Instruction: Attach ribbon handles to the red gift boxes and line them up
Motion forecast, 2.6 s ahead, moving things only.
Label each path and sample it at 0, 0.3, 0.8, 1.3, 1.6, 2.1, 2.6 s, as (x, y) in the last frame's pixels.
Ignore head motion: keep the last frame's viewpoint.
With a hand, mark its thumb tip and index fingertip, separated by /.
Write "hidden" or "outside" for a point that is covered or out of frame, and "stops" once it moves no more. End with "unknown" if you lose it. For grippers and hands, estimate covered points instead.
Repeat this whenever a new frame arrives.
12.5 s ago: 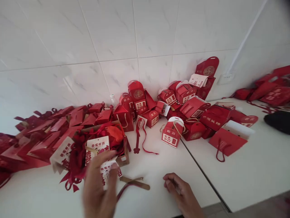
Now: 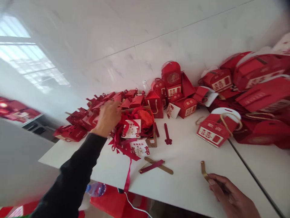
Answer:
gold strap handle: (205, 172) (203, 169) (201, 168) (208, 171) (209, 163) (204, 165) (204, 165)
left hand: (118, 110)/(121, 106) (167, 140)/(170, 140) (199, 156)/(196, 154) (201, 175)/(200, 169) (208, 184)/(212, 185) (204, 185)/(210, 186) (202, 180)/(204, 181)
right hand: (209, 181)/(206, 179) (210, 178)/(205, 177) (212, 180)/(206, 178) (212, 181)/(204, 183) (214, 180)/(203, 178) (212, 181)/(207, 186) (211, 180)/(204, 182)

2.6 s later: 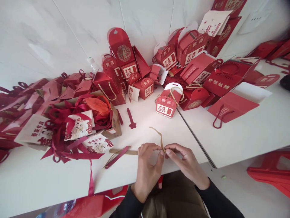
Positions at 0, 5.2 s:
flat red gift box with gold lettering: (141, 62) (143, 103)
left hand: (161, 152)/(162, 152) (136, 107)/(131, 107)

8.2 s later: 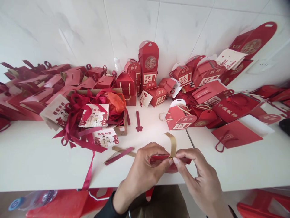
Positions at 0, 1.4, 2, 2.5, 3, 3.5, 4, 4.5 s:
gold strap handle: (173, 144) (191, 173) (192, 176) (192, 177) (191, 180) (189, 176) stops
flat red gift box with gold lettering: (169, 162) (167, 171) (166, 172) stops
left hand: (172, 159)/(172, 161) (178, 181)/(179, 175) (177, 181)/(176, 174) (177, 180)/(176, 173) (176, 177)/(176, 173) (174, 175)/(177, 169) (174, 175)/(174, 168) (174, 174)/(174, 170)
right hand: (179, 158)/(177, 157) (180, 166)/(177, 162) (179, 170)/(177, 166) (180, 170)/(178, 166) (180, 171)/(177, 168) (177, 168)/(176, 165) (178, 165)/(176, 166) (181, 169)/(177, 165)

